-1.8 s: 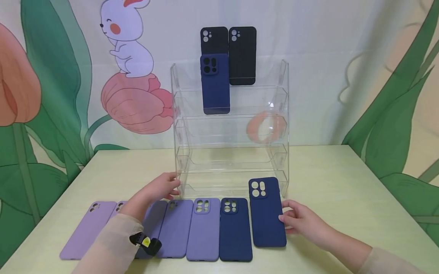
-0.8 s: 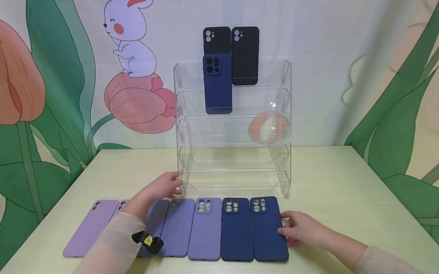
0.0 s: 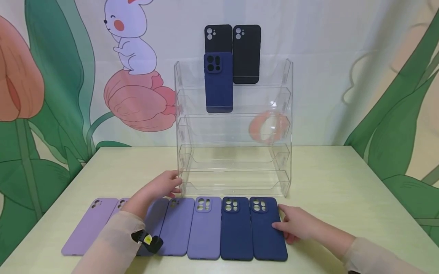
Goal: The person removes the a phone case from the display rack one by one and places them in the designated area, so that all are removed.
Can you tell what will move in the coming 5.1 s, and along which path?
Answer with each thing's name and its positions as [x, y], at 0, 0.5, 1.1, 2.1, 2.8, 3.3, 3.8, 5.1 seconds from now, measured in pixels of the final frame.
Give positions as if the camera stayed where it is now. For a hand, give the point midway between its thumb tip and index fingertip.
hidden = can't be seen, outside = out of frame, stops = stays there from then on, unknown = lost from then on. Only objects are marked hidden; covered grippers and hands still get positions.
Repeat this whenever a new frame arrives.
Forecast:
navy blue phone case: [219, 82] [219, 82] [219, 82] [219, 82] [219, 82] [217, 82] [225, 73] [250, 146]
right hand: [271, 209] [259, 190] [251, 144] [237, 105] [233, 92] [228, 92] [235, 88] [258, 151]

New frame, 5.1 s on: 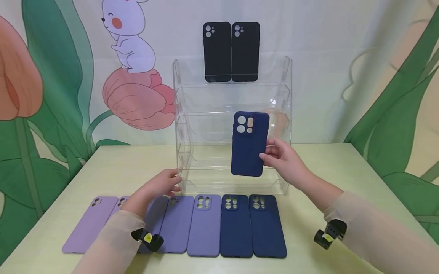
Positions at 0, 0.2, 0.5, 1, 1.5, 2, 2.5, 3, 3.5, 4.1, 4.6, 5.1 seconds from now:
navy blue phone case: [250, 144] [253, 148] [254, 151] [256, 158] [261, 167] [269, 177] [278, 184] [285, 193] [292, 200] [300, 214] [304, 221] [300, 223]
right hand: [258, 149] [260, 154] [261, 157] [263, 162] [267, 169] [275, 177] [284, 183] [291, 193] [296, 198] [303, 210] [307, 215] [302, 215]

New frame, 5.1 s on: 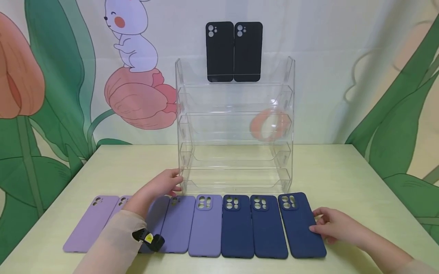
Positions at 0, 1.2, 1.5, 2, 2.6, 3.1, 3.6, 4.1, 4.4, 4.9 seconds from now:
black phone case: [248, 52] [248, 52] [248, 52] [248, 52] [248, 52] [248, 52] [248, 52] [248, 55] [254, 42] [250, 67]
right hand: [303, 216] [275, 150] [269, 130] [262, 99] [259, 79] [259, 69] [256, 65] [254, 70] [257, 63] [255, 83]

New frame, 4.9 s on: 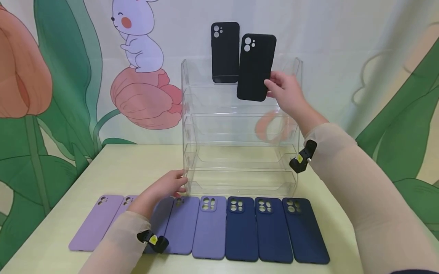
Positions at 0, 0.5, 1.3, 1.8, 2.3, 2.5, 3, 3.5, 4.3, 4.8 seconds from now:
black phone case: [256, 67] [258, 104] [269, 141] [275, 155] [281, 166] [288, 171] [302, 181] [311, 190] [324, 202] [337, 214]
right hand: [261, 84] [262, 114] [274, 148] [280, 160] [287, 169] [293, 174] [307, 183] [314, 192] [328, 204] [341, 214]

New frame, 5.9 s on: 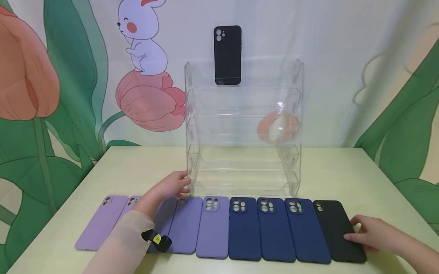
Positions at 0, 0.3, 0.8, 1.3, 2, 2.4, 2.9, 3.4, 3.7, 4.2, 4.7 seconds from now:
black phone case: [339, 231] [333, 231] [327, 230] [325, 230] [325, 230] [325, 230] [325, 230] [325, 230] [325, 230] [325, 230] hidden
right hand: [336, 226] [330, 225] [324, 217] [305, 177] [284, 140] [273, 120] [259, 97] [247, 84] [245, 79] [244, 71] [239, 71]

